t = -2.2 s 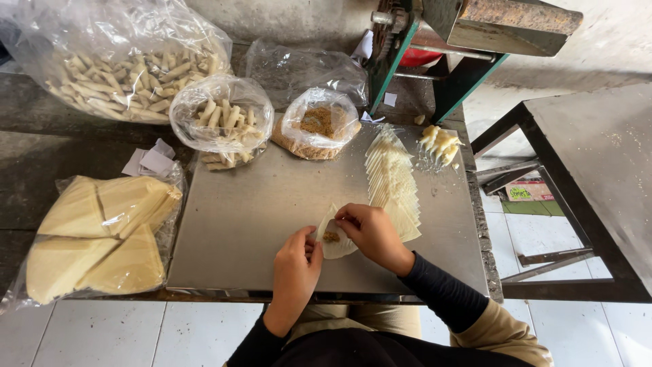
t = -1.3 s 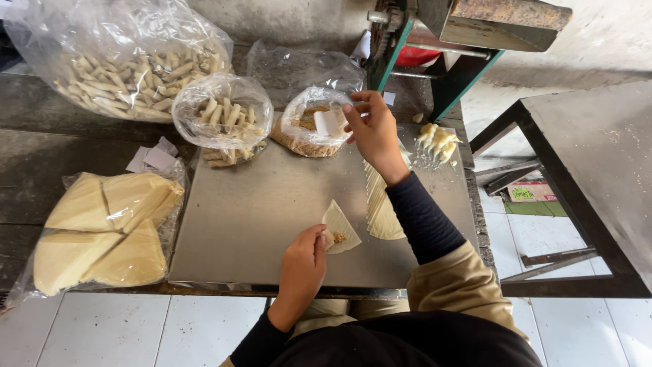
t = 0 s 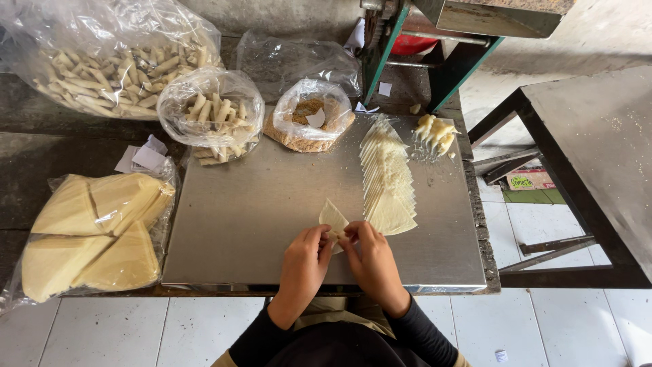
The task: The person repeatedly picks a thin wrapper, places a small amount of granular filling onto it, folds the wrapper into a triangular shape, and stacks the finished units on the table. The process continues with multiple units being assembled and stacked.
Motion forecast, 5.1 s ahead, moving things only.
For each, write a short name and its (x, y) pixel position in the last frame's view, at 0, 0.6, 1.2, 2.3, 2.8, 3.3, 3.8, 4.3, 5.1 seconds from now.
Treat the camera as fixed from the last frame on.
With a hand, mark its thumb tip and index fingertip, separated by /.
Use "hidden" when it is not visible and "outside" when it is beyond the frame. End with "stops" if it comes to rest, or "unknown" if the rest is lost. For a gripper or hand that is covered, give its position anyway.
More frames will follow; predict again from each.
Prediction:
thin triangular wrapper: (333, 223) (331, 220) (330, 218) (330, 218) (331, 218) (329, 216) (329, 198) hidden hidden
left hand: (330, 242)/(327, 228) (331, 243)/(329, 228) (328, 241)/(324, 236) (327, 229)/(322, 227) (328, 224)/(325, 223) (326, 223)/(324, 222) (323, 188)/(315, 176) (298, 144)/(290, 148) (364, 221)/(364, 217)
right hand: (342, 240)/(348, 232) (342, 245)/(338, 232) (338, 239)/(333, 231) (336, 234)/(338, 227) (338, 230)/(341, 221) (336, 222)/(340, 217) (332, 187)/(339, 179) (383, 195)/(385, 189) (377, 233)/(377, 224)

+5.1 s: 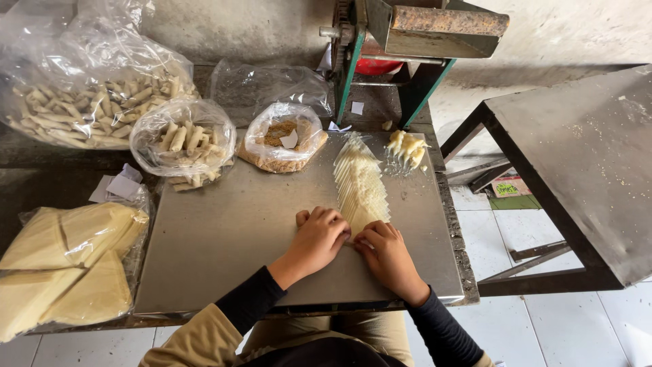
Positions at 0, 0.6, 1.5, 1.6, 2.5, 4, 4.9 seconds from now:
white paper scoop: (289, 140) (289, 140) (296, 118) (297, 115) (292, 133) (303, 218) (291, 128)
thin triangular wrapper: (364, 224) (360, 202) (312, 222) (312, 222) (311, 222) (303, 227) (308, 221)
left hand: (346, 236)/(345, 233) (338, 218)/(337, 208) (301, 216)/(297, 214) (301, 215)/(295, 211) (297, 219)/(292, 212) (288, 227)/(284, 225) (295, 226)/(294, 219)
right hand: (359, 248)/(358, 239) (363, 171)/(362, 166) (308, 111)/(306, 106) (303, 108)/(297, 107) (291, 123)/(288, 120) (310, 218)/(303, 211) (309, 184)/(313, 174)

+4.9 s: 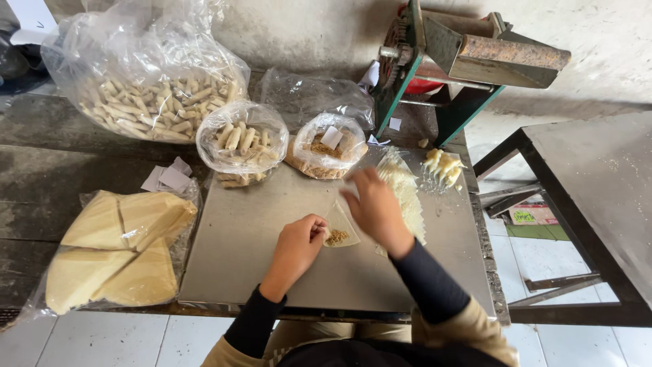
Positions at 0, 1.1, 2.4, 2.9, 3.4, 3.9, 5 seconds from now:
thin triangular wrapper: (338, 228) (332, 221) (329, 218) (329, 216) (331, 213) (331, 214) (256, 130)
left hand: (325, 232)/(324, 225) (325, 246)/(325, 237) (326, 226)/(324, 223) (328, 225)/(320, 223) (328, 218)/(324, 216) (328, 218)/(322, 216) (260, 135)/(243, 119)
right hand: (344, 192)/(349, 183) (334, 247)/(331, 235) (332, 228)/(337, 224) (334, 219)/(341, 219) (339, 214)/(341, 212) (339, 214)/(339, 212) (396, 242)/(399, 234)

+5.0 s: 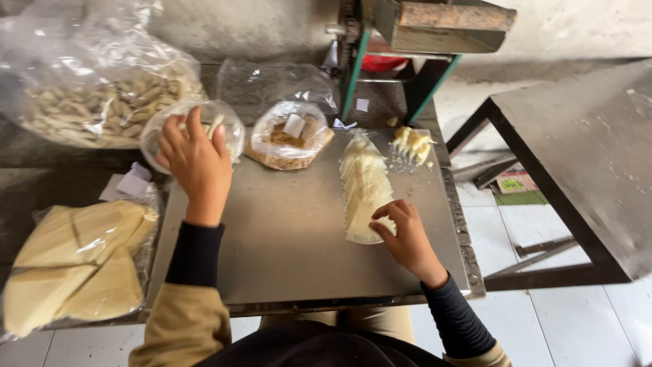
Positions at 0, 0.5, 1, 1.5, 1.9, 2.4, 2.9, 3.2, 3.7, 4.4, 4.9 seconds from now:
white paper scoop: (294, 125) (294, 125) (294, 125) (294, 125) (290, 133) (290, 133) (304, 176) (305, 218) (299, 176) (291, 126) (301, 210)
thin triangular wrapper: hidden (365, 215) (371, 203) (323, 221) (321, 224) (319, 228) (317, 227) (314, 232) stops
left hand: (219, 131)/(198, 116) (347, 231)/(345, 228) (355, 225)/(351, 214) (316, 199)/(310, 216) (307, 213)/(306, 212) (305, 221)/(299, 219) (300, 228)/(296, 225) (297, 234)/(292, 232) (294, 238)/(290, 233) (295, 235)/(290, 229) (295, 237)/(289, 227)
right hand: (372, 225)/(375, 218) (353, 247)/(358, 234) (385, 166)/(385, 162) (318, 138)/(322, 134) (296, 126)/(297, 117) (295, 127)/(296, 123) (319, 174)/(318, 169) (319, 218)/(318, 212) (333, 152)/(331, 148) (300, 118)/(300, 113) (320, 201)/(319, 195)

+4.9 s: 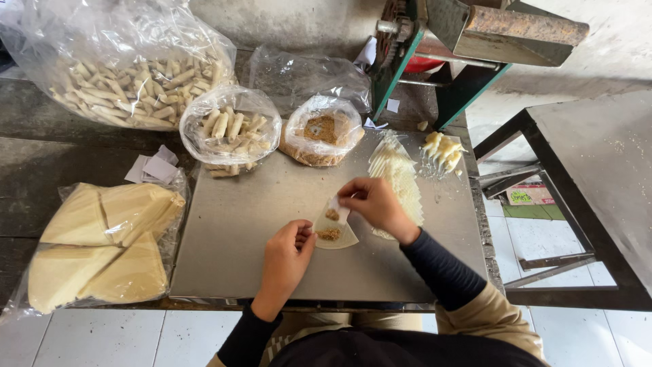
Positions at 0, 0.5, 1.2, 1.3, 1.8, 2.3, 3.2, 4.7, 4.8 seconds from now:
white paper scoop: (335, 211) (336, 229) (326, 128) stops
thin triangular wrapper: (334, 231) (328, 229) (335, 227) (333, 227) (333, 226) (331, 220) (328, 218) (327, 212) (328, 213)
left hand: (315, 235)/(309, 225) (313, 233)/(309, 224) (321, 232)/(318, 221) (322, 234)/(318, 223) (323, 234)/(320, 222) (325, 231)/(322, 221) (319, 235)/(318, 232) (326, 218)/(318, 217) (328, 221)/(321, 219)
right hand: (342, 200)/(340, 194) (342, 223)/(338, 215) (337, 185)/(339, 177) (344, 215)/(348, 207) (347, 238)/(354, 235) (334, 239)/(336, 227) (331, 245)/(326, 230) (332, 217)/(337, 212) (334, 218)/(338, 214)

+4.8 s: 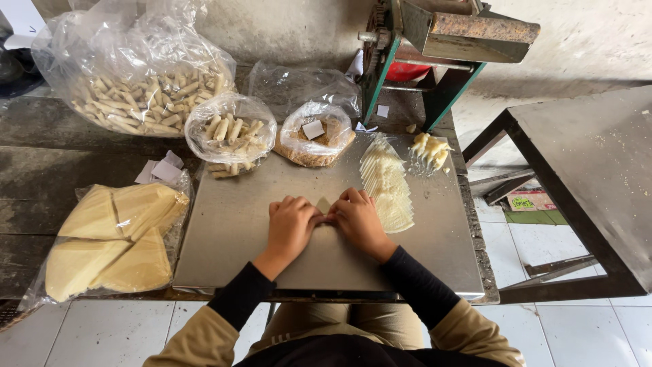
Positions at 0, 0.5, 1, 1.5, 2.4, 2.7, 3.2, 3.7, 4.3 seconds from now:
thin triangular wrapper: (324, 211) (323, 209) (322, 191) hidden hidden hidden hidden hidden hidden
thin triangular wrapper: hidden hidden hidden (381, 212) (388, 197) (394, 172) (331, 209) (338, 214) (338, 213)
left hand: (324, 219)/(318, 217) (323, 216)/(318, 213) (317, 177)/(306, 168) (299, 158)/(291, 160) (246, 174)/(235, 152) (232, 150)/(227, 146) (317, 201)/(310, 196) (326, 224)/(310, 216) (325, 219)/(317, 216)
right hand: (331, 216)/(334, 212) (329, 215)/(332, 210) (326, 178)/(333, 170) (384, 198)/(384, 191) (399, 196)/(397, 194) (406, 158)/(404, 156) (331, 180)/(332, 179) (316, 142)/(322, 133) (313, 139)/(314, 131)

